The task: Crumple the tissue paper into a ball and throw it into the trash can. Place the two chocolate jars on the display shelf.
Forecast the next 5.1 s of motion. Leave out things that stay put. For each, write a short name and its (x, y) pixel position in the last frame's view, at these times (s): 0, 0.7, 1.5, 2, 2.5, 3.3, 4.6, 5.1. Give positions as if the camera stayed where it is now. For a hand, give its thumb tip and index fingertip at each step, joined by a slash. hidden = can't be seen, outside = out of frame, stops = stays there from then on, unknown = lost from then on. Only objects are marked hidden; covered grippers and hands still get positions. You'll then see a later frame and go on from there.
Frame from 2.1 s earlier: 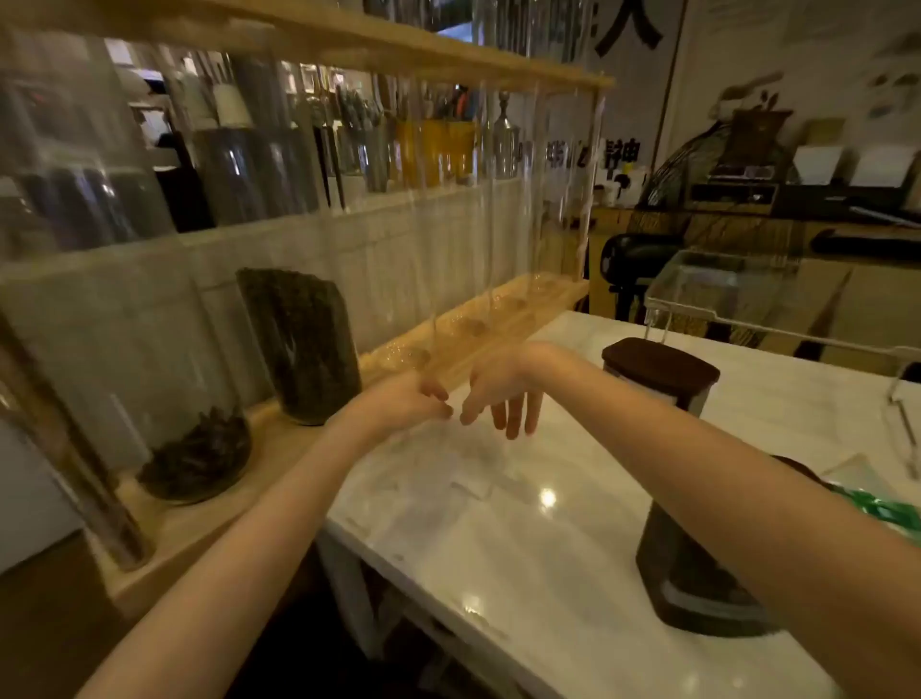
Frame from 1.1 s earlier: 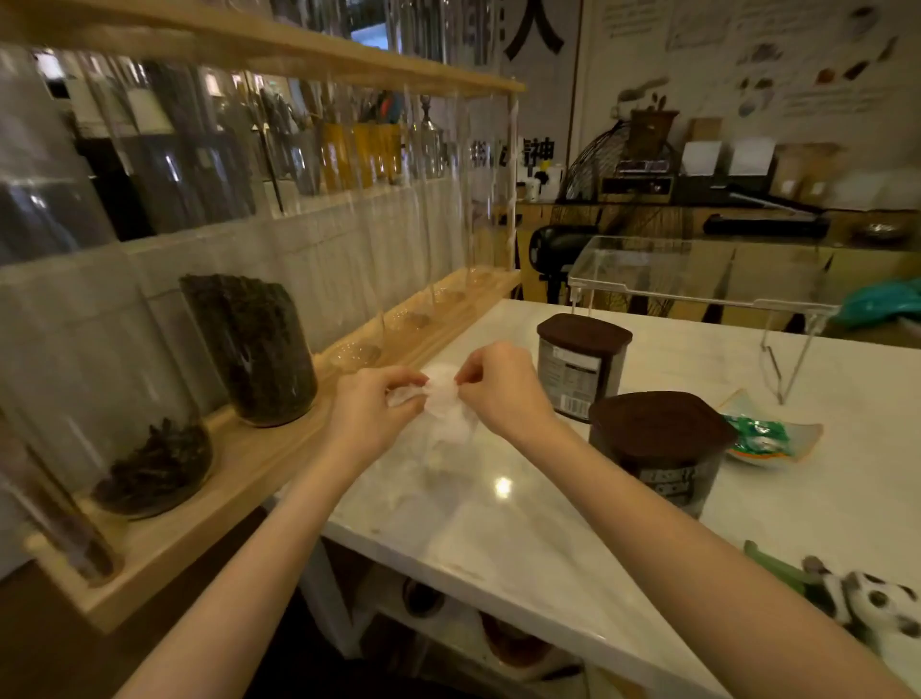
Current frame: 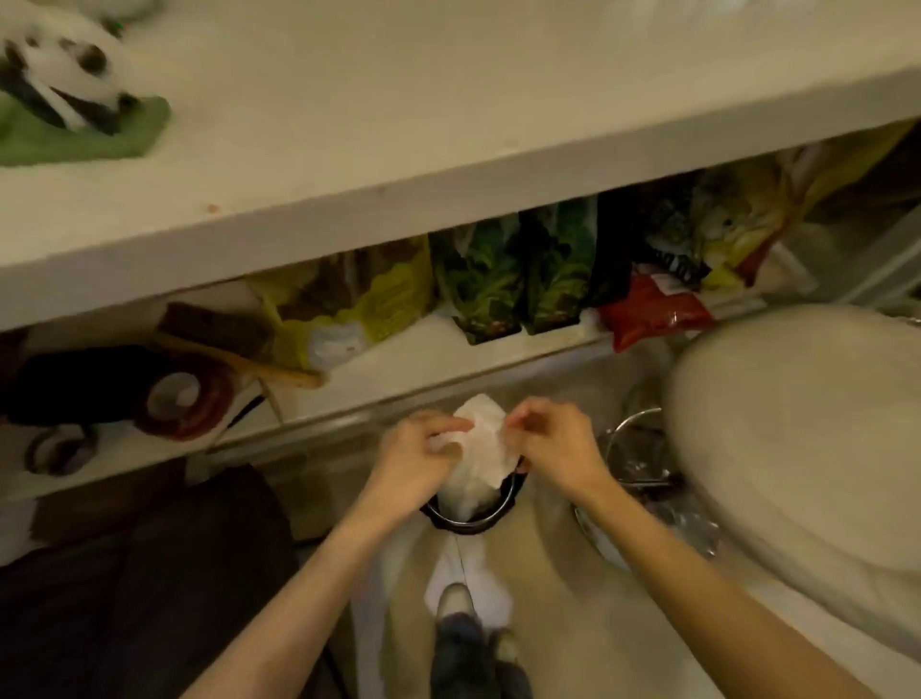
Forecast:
white tissue paper: (479, 447) (470, 483) (474, 496) (474, 496) hidden hidden hidden hidden
left hand: (454, 444)/(477, 425) (463, 498)/(462, 491) (467, 462)/(458, 446) (382, 314)/(355, 287) unknown
right hand: (505, 436)/(502, 433) (479, 508)/(475, 497) (490, 454)/(489, 445) (407, 372)/(398, 335) outside outside outside outside

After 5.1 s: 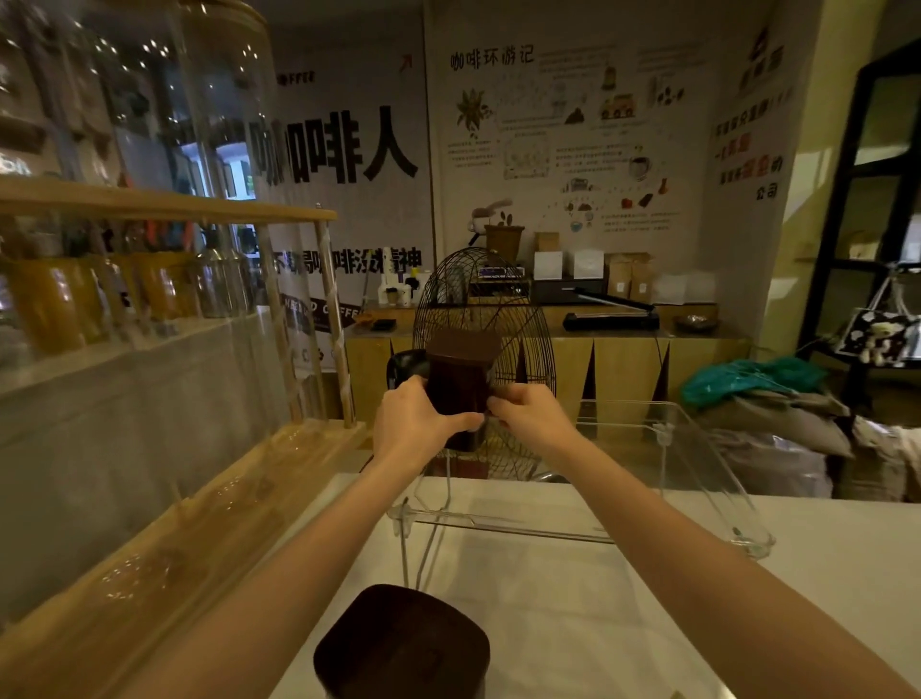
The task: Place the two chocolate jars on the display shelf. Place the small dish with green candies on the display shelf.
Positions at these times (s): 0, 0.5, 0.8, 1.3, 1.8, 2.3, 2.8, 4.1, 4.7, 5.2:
brown Hershey's cocoa jar: (403, 663) (403, 663) (403, 663) (403, 663) outside (405, 651) (504, 417) (526, 392) stops
left hand: (486, 415)/(440, 392) (480, 418)/(424, 392) (459, 432)/(421, 373) outside/(384, 545) outside/(377, 668) outside/(387, 563) (523, 431)/(506, 363) (522, 379)/(508, 369) (529, 387)/(492, 364) outside/(647, 668)
right hand: (489, 398)/(484, 388) (478, 426)/(475, 411) (488, 492)/(474, 455) outside/(451, 656) outside/(432, 677) (425, 681)/(414, 570) (521, 457)/(517, 391) (548, 410)/(549, 390) (581, 515)/(572, 465) outside

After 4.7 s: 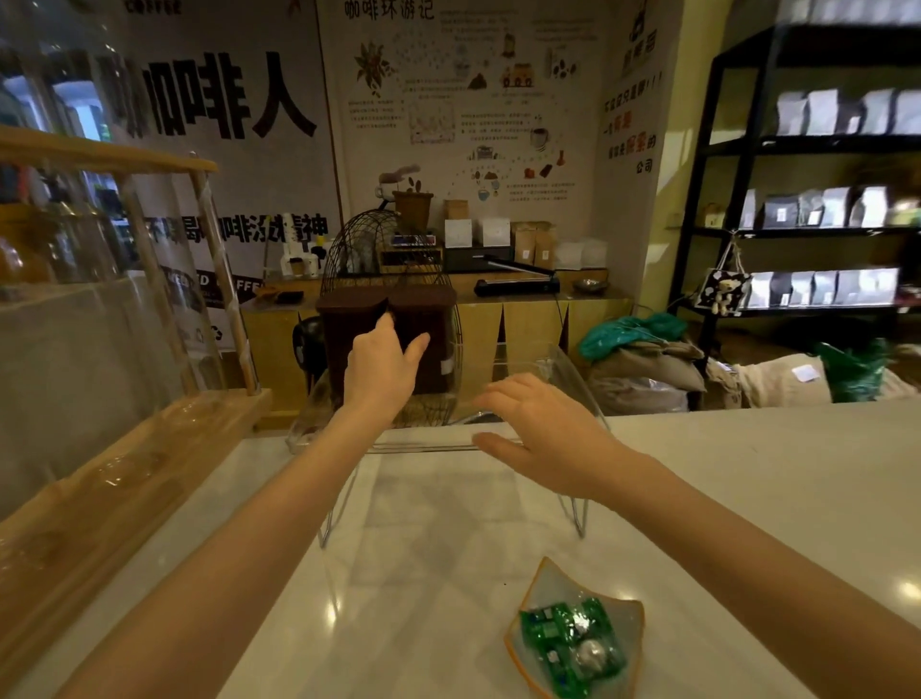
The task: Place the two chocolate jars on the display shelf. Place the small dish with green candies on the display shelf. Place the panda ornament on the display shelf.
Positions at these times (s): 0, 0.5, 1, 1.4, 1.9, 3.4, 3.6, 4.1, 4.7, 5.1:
small dish with green candies: (576, 640) (576, 640) (570, 631) (565, 564) (548, 368) (531, 355) stops
left hand: (425, 331)/(391, 314) (535, 613)/(522, 542) (526, 641)/(543, 665) (520, 594)/(535, 603) (518, 378)/(528, 387) (522, 347)/(502, 345) (544, 387)/(523, 345) outside outside outside
right hand: (468, 431)/(462, 394) (588, 604)/(570, 561) (613, 597)/(589, 589) (600, 513)/(592, 521) (592, 320)/(577, 330) (584, 368)/(573, 364) (619, 459)/(608, 416) outside outside outside

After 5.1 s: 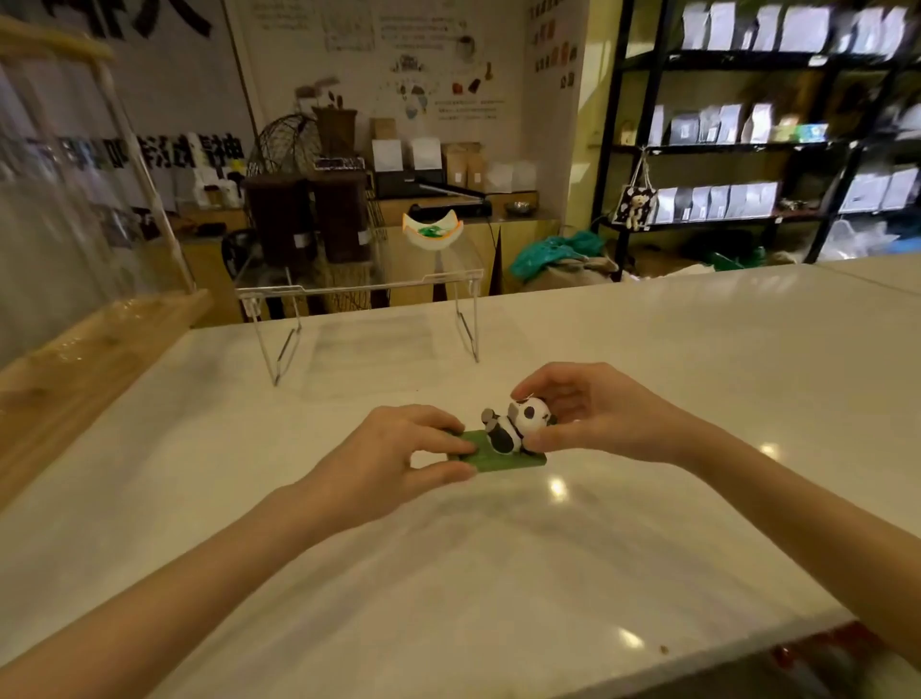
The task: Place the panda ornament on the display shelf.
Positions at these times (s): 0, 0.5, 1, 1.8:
panda ornament on green base: (507, 435) (466, 246) (449, 240) (454, 243)
left hand: (474, 470)/(483, 445) (435, 270)/(441, 255) (428, 256)/(430, 247) (435, 253)/(434, 253)
right hand: (524, 442)/(510, 402) (475, 251)/(475, 220) (457, 241)/(458, 218) (462, 245)/(466, 223)

